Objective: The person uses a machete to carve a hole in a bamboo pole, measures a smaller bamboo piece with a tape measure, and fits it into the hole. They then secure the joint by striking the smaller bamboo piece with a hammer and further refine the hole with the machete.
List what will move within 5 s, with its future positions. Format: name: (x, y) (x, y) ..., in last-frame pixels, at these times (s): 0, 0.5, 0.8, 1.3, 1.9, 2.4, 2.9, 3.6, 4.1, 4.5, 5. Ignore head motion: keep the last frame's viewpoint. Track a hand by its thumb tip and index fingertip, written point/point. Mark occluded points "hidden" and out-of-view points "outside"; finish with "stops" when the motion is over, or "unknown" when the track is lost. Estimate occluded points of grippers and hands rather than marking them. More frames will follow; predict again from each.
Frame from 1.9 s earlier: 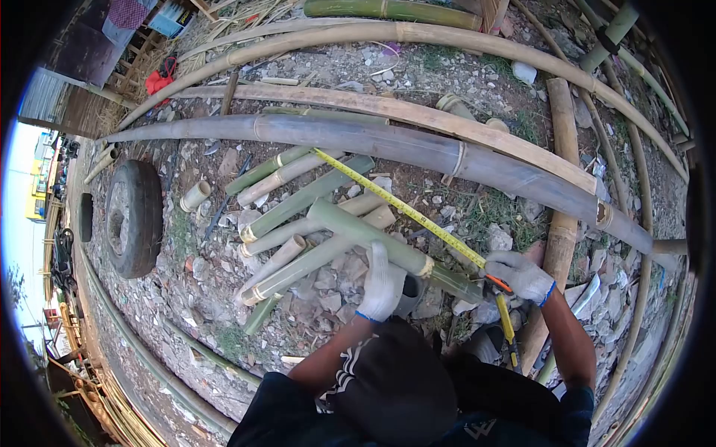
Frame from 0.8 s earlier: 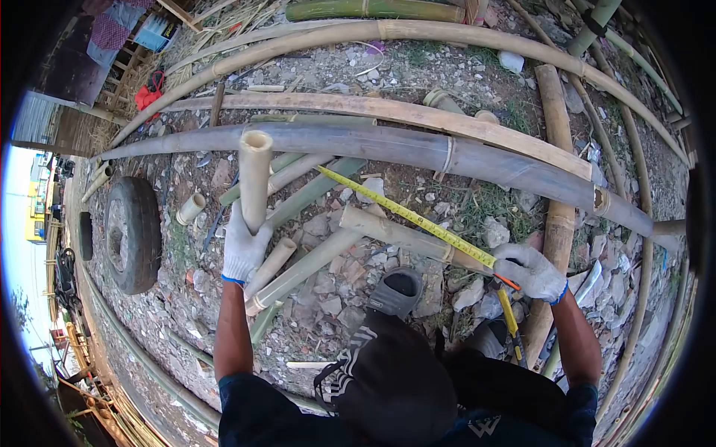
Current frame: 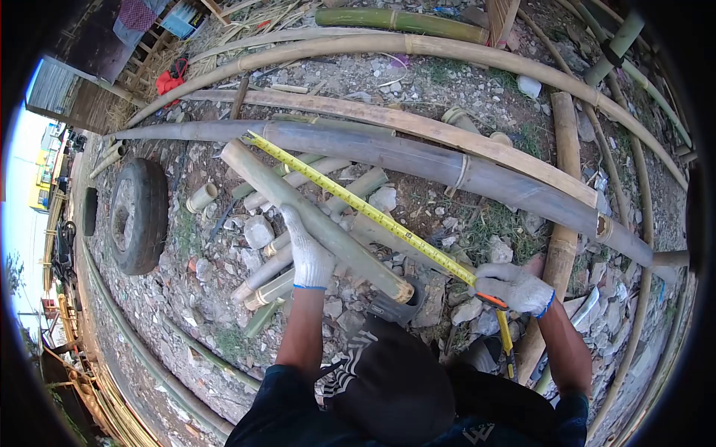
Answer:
orange and black tape measure: (490, 295) (473, 300) (464, 284) (465, 280) (493, 273) (491, 276) (490, 283) (463, 310) (447, 313) (437, 313) (440, 293)
pale green-tan bamboo piece: (317, 225) (325, 225) (340, 229) (347, 231) (294, 146) (297, 220) stops
green bamboo piece: (282, 284) (282, 284) (282, 284) (282, 284) (282, 284) (282, 284) (321, 251) (301, 247) (315, 233) (330, 223) (320, 219)
left hand: (276, 207)/(309, 202) (280, 207)/(315, 197) (273, 204)/(318, 191) (274, 205)/(315, 192) (280, 169)/(266, 155) (267, 297)/(259, 287) (294, 295)/(283, 279) (291, 259)/(320, 264) (320, 265)/(346, 269) (339, 256)/(357, 246) (306, 218)/(329, 198)
right hand: (477, 285)/(476, 293) (460, 294)/(456, 298) (460, 281)/(457, 285) (463, 281)/(461, 282) (488, 257)/(488, 264) (483, 263)/(482, 266) (483, 269)/(481, 272) (452, 294)/(453, 305) (436, 298)/(434, 306) (427, 299)/(424, 309) (438, 288)/(439, 292)

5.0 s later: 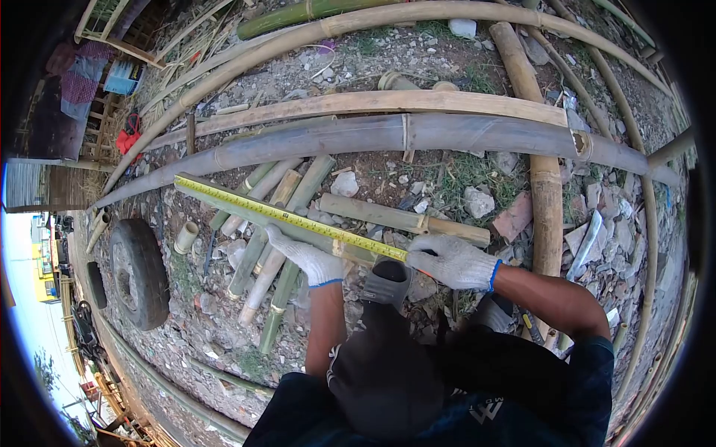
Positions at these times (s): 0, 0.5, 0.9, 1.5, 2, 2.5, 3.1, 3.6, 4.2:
orange and black tape measure: (422, 263) (432, 247) (470, 261) (449, 264) stops
green bamboo piece: (274, 226) (259, 214) (267, 167) (582, 18) (617, 50) (602, 40) (592, 39) (583, 38) (591, 39)
yellow-handled hammer: (527, 322) (527, 322) (527, 322) (527, 322) (527, 322) (527, 322) (527, 322) (527, 322) (514, 287)
left hand: (262, 229)/(283, 203) (260, 228)/(273, 214) (252, 210)/(273, 187) (623, 101)/(606, 71) (629, 128)/(620, 93) (601, 129)/(590, 97) (596, 130)/(581, 98) (594, 123)/(577, 93) (595, 129)/(577, 93)
right hand: (410, 260)/(415, 262) (428, 248)/(427, 249) (468, 264)/(481, 239) (535, 276)/(543, 264) (535, 274)/(538, 258) (576, 296)/(583, 285) (562, 296)/(570, 295) (576, 333)/(582, 333) (512, 309)/(517, 302)

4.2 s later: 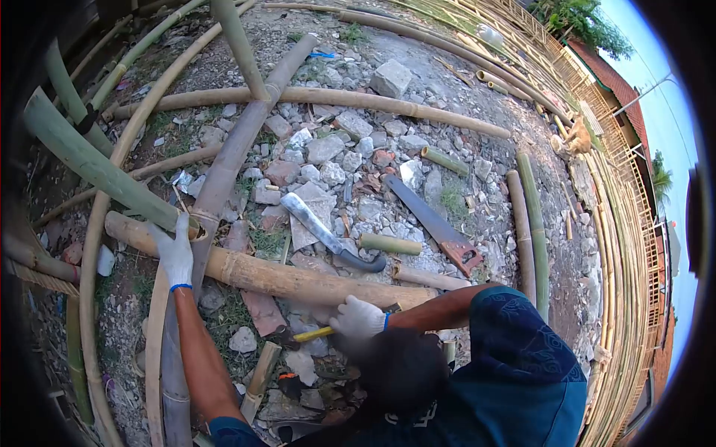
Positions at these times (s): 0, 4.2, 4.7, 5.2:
green bamboo piece: (106, 179) (120, 150) (118, 159) (118, 164)

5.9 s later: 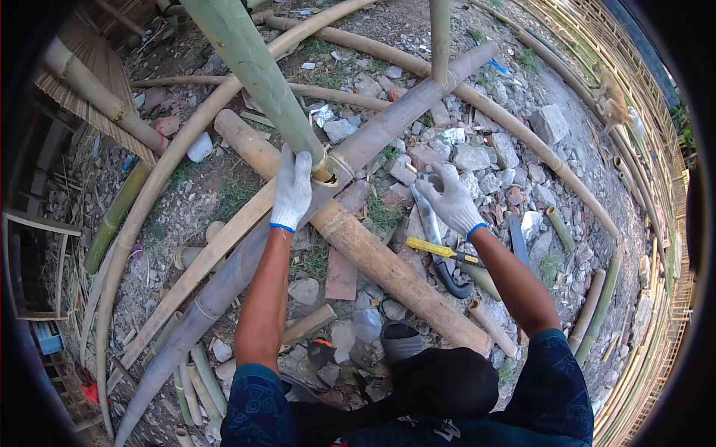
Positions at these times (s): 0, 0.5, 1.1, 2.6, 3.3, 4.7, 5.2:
green bamboo piece: (266, 87) (240, 78) (229, 81) (243, 81) (320, 65) (315, 61) (320, 65)
long grey bamboo pole with holes: (246, 263) (251, 256) (294, 218) (276, 246) (239, 269) (234, 279) (234, 279)
left hand: (305, 150)/(304, 139) (321, 158)/(302, 142) (326, 131)/(309, 119) (350, 179)/(330, 163) (339, 182)/(328, 165) (335, 181)/(326, 158) (336, 183)/(326, 164)
right hand: (418, 184)/(433, 166) (378, 110)/(383, 122) (384, 110)/(388, 120) (382, 112)/(384, 125) (381, 112)/(381, 129) unknown

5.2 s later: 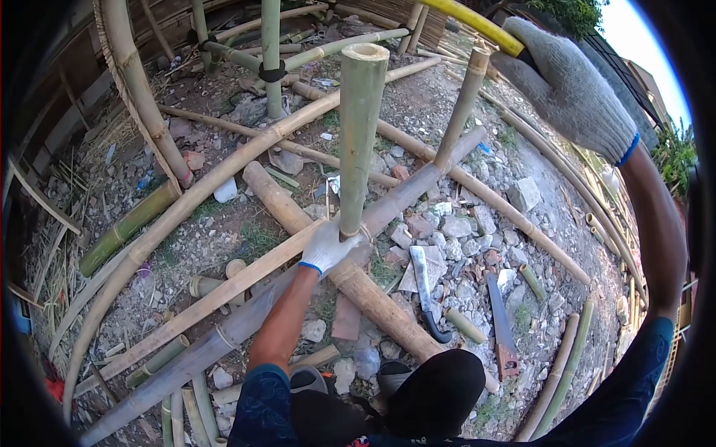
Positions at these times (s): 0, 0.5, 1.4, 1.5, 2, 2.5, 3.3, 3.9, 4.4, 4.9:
green bamboo piece: (357, 145) (349, 148) (361, 140) (356, 139) (346, 142) (348, 147) (376, 167) (373, 169) (436, 154) (461, 131)
yellow-handled hammer: (483, 25) (462, 236) (485, 53) (542, 29) hidden hidden (476, 93) (447, 299) (451, 304) (456, 309)
left hand: (359, 238)/(350, 223) (358, 240)/(349, 224) (359, 237)/(348, 228) (361, 235)/(349, 226) (361, 235)/(349, 226) (359, 239)/(349, 229) (363, 242)/(351, 226) (347, 225)/(346, 216) (366, 225)/(351, 199) (375, 177)/(360, 173)
right hand: (500, 66)/(501, 50) (471, 264)/(481, 259) (534, 94)/(524, 54) (538, 27)/(536, 6) outside outside (499, 133)/(504, 120) (454, 304)/(464, 293) (330, 158)/(354, 132) (459, 73)/(483, 71)

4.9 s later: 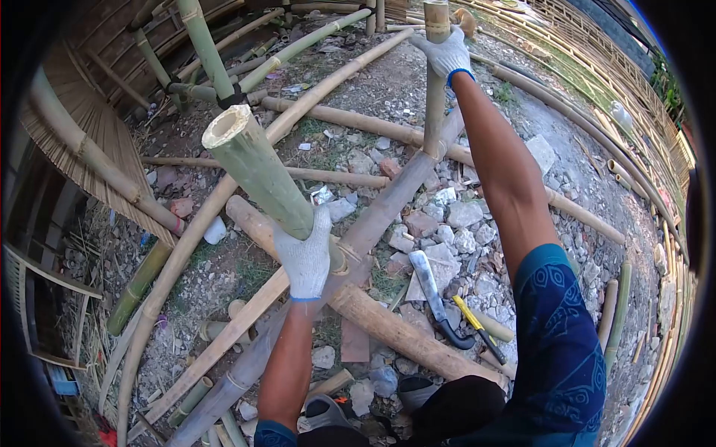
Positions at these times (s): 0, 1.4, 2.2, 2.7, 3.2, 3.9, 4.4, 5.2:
green bamboo piece: (274, 190) (290, 198) (296, 182) (373, 92) (437, 74) (447, 101) stops
long grey bamboo pole with holes: (260, 352) (260, 352) (260, 349) (308, 292) (364, 247) (327, 293) (316, 306) (315, 306)
left hand: (322, 205)/(307, 203) (326, 225)/(303, 200) (233, 413)/(209, 391) (264, 373)/(237, 351) (328, 322)/(300, 306) (307, 372)/(306, 354) outside outside
right hand: (411, 37)/(444, 27) (314, 269)/(341, 228) (318, 251)/(336, 229) (373, 158)/(392, 145) (433, 137)/(448, 130) (360, 283)/(339, 257) stops

